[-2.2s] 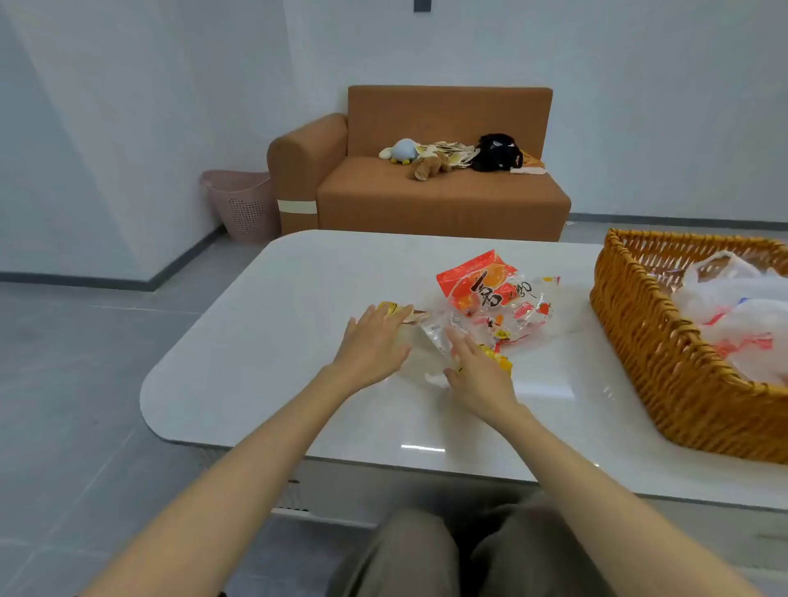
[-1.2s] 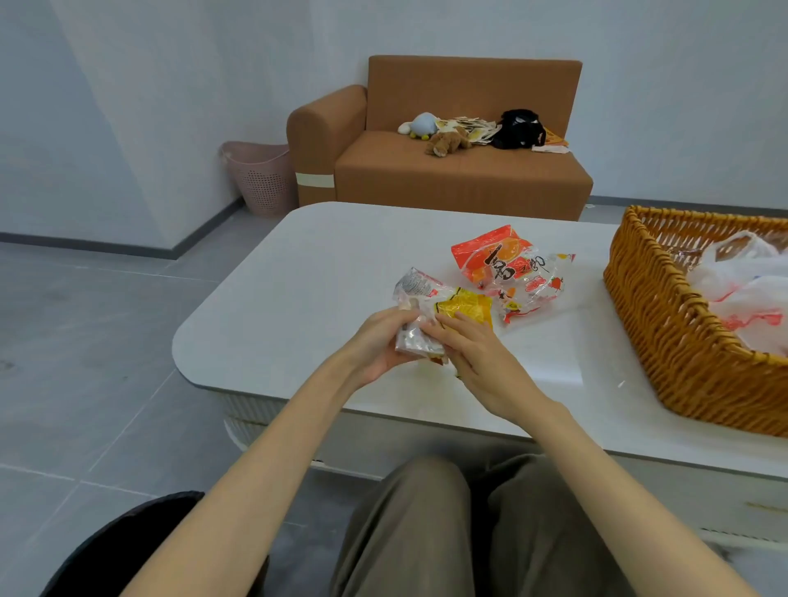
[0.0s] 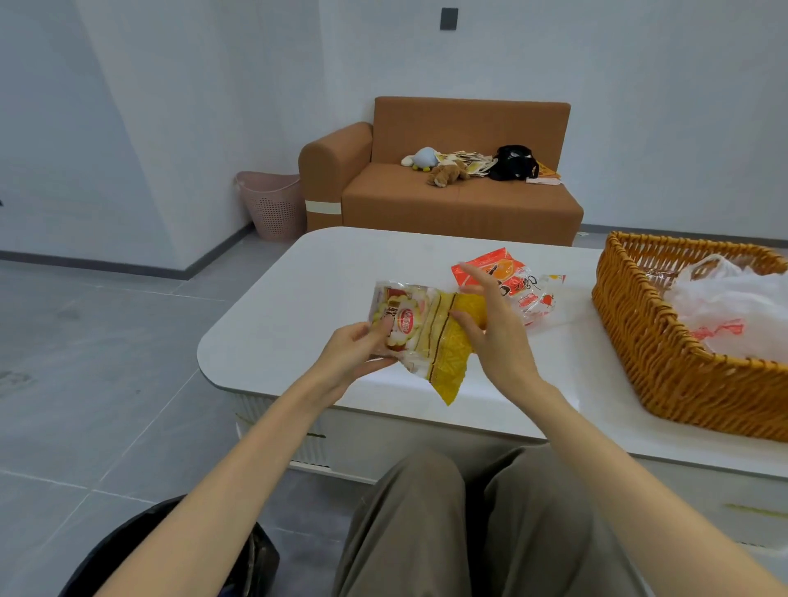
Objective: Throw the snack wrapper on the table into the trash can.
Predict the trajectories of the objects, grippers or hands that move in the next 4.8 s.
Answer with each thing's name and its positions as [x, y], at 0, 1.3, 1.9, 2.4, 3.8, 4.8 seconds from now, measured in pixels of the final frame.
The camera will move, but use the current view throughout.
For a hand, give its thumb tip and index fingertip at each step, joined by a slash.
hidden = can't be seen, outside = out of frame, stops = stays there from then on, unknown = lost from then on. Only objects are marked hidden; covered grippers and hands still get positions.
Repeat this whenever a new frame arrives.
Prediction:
yellow and clear snack wrappers: [426, 332] [250, 414] [190, 580] [268, 567] [282, 572] [282, 572]
left hand: [392, 320]/[398, 337] [221, 444]/[222, 415] outside/[161, 575] [256, 583]/[244, 567] [336, 405]/[340, 380] [421, 362]/[421, 350]
right hand: [451, 311]/[458, 267] [324, 436]/[298, 387] [259, 596]/[235, 590] [301, 570]/[294, 566] [401, 406]/[386, 399] [499, 328]/[507, 307]

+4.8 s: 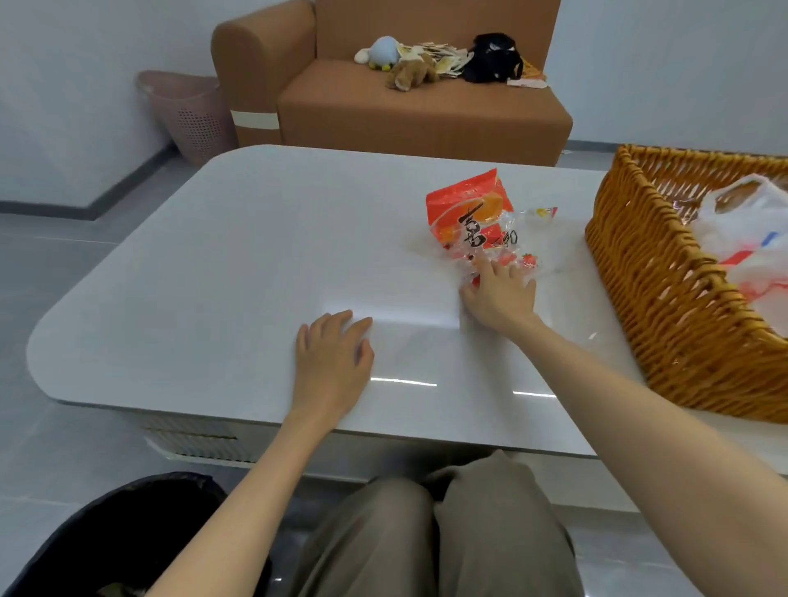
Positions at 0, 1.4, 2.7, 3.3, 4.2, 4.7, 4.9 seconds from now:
red and orange snack wrapper: [485, 228] [338, 392] [311, 377] [238, 403] outside outside outside
left hand: [361, 341]/[363, 321] [307, 387]/[291, 343] [299, 394]/[301, 347] [194, 421]/[198, 393] outside outside/[3, 559] outside/[7, 558]
right hand: [469, 284]/[480, 255] [359, 436]/[342, 351] [343, 378]/[327, 338] [283, 394]/[270, 364] [102, 571]/[94, 588] [124, 562]/[113, 571] [123, 566]/[112, 565]

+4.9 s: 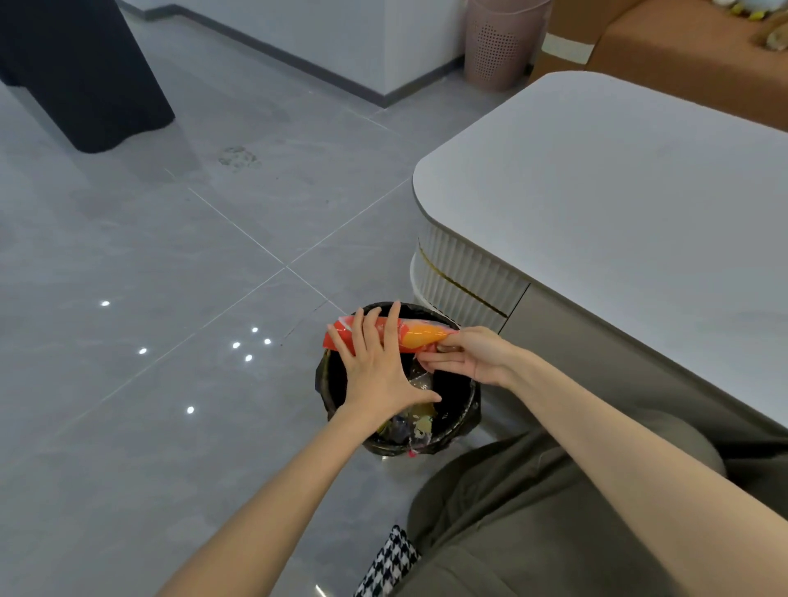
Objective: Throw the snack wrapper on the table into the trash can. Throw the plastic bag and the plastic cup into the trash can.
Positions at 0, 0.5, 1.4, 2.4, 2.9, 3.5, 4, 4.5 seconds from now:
red and orange snack wrapper: [396, 335] [413, 342] [390, 373] [391, 393] [408, 386] stops
left hand: [441, 386]/[393, 299] [409, 356]/[401, 315] [407, 388]/[396, 349] [398, 407]/[401, 388] [413, 371]/[418, 349] [637, 314]/[658, 274] outside outside
right hand: [437, 347]/[426, 343] [442, 343]/[437, 342] [458, 387]/[457, 347] [452, 386]/[452, 347] [469, 367]/[465, 341] [732, 342]/[718, 295] outside outside

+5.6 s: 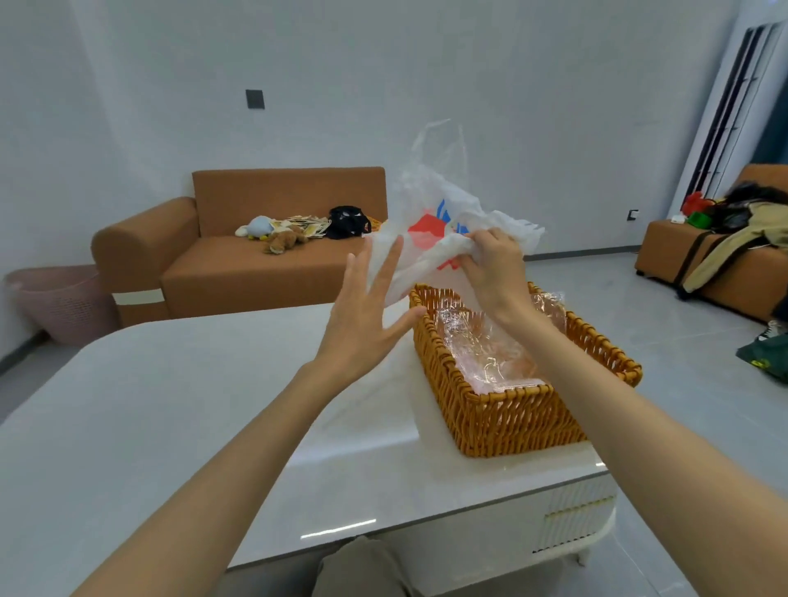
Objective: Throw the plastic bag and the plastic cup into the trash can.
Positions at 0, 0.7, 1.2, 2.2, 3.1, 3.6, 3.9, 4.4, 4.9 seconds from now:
white plastic bag with red print: [443, 228] [133, 476] outside outside outside outside outside outside outside
left hand: [427, 303]/[395, 234] [163, 465]/[95, 382] outside outside outside outside outside outside [143, 509]/[144, 457]
right hand: [458, 248]/[462, 244] [186, 410]/[172, 400] outside outside outside outside outside outside [215, 512]/[198, 468]

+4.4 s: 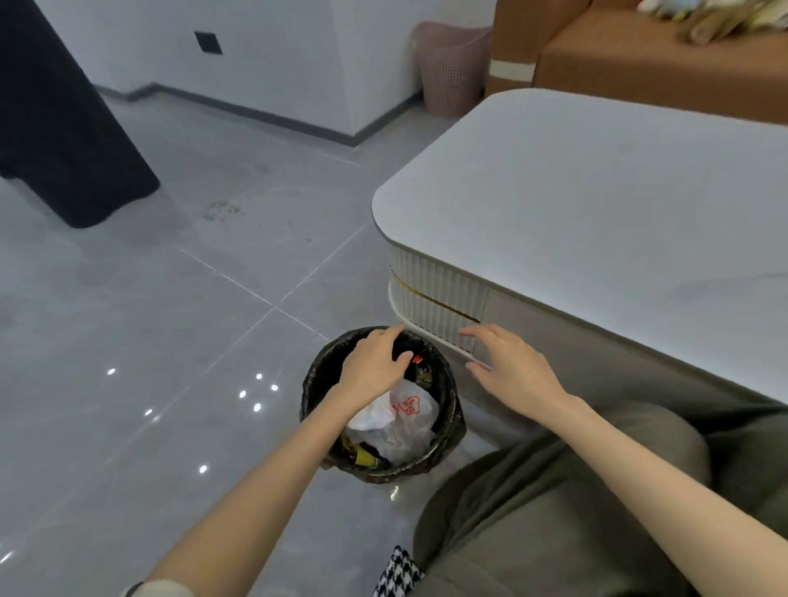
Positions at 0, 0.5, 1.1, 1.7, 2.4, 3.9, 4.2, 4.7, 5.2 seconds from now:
clear plastic cup: hidden hidden hidden hidden outside [405, 337] [361, 382] [383, 394] [391, 394]
left hand: [411, 350]/[402, 320] [695, 233]/[702, 182] outside outside outside [416, 361]/[415, 283] [380, 402]/[367, 347] [401, 412]/[377, 373] [409, 402]/[369, 375]
right hand: [468, 358]/[458, 326] [774, 282]/[771, 223] outside outside outside [447, 340]/[437, 298] [434, 397]/[428, 370] [441, 409]/[438, 395] [439, 413]/[435, 394]

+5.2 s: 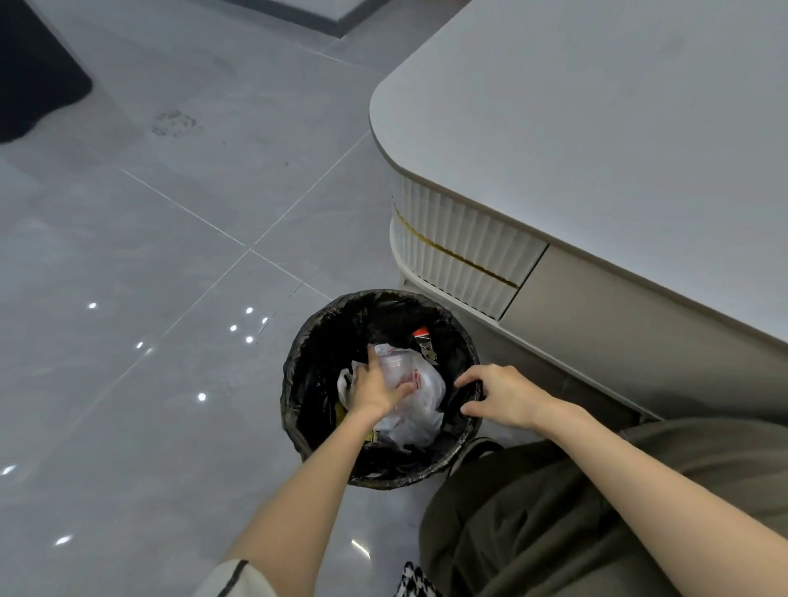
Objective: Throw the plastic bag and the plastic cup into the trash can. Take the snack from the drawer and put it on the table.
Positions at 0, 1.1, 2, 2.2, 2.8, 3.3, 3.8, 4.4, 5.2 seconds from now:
clear plastic cup: [396, 375] [377, 352] [377, 352] [377, 352] hidden hidden hidden hidden hidden
trash can with black liner: [380, 388] [351, 352] [484, 330] stops
white table drawer: [659, 345] [659, 345] [659, 345] [659, 345] [718, 401] outside outside stops
light green snack pouch: hidden hidden hidden hidden hidden [700, 344] [700, 344] [627, 406] [698, 438]
left hand: [416, 379]/[367, 343] [395, 418]/[411, 390] outside outside outside outside outside/[761, 473] [664, 481]/[717, 406] [745, 395]/outside
right hand: [459, 405]/[452, 377] [453, 378]/[451, 356] outside outside outside outside outside outside/[772, 474] outside

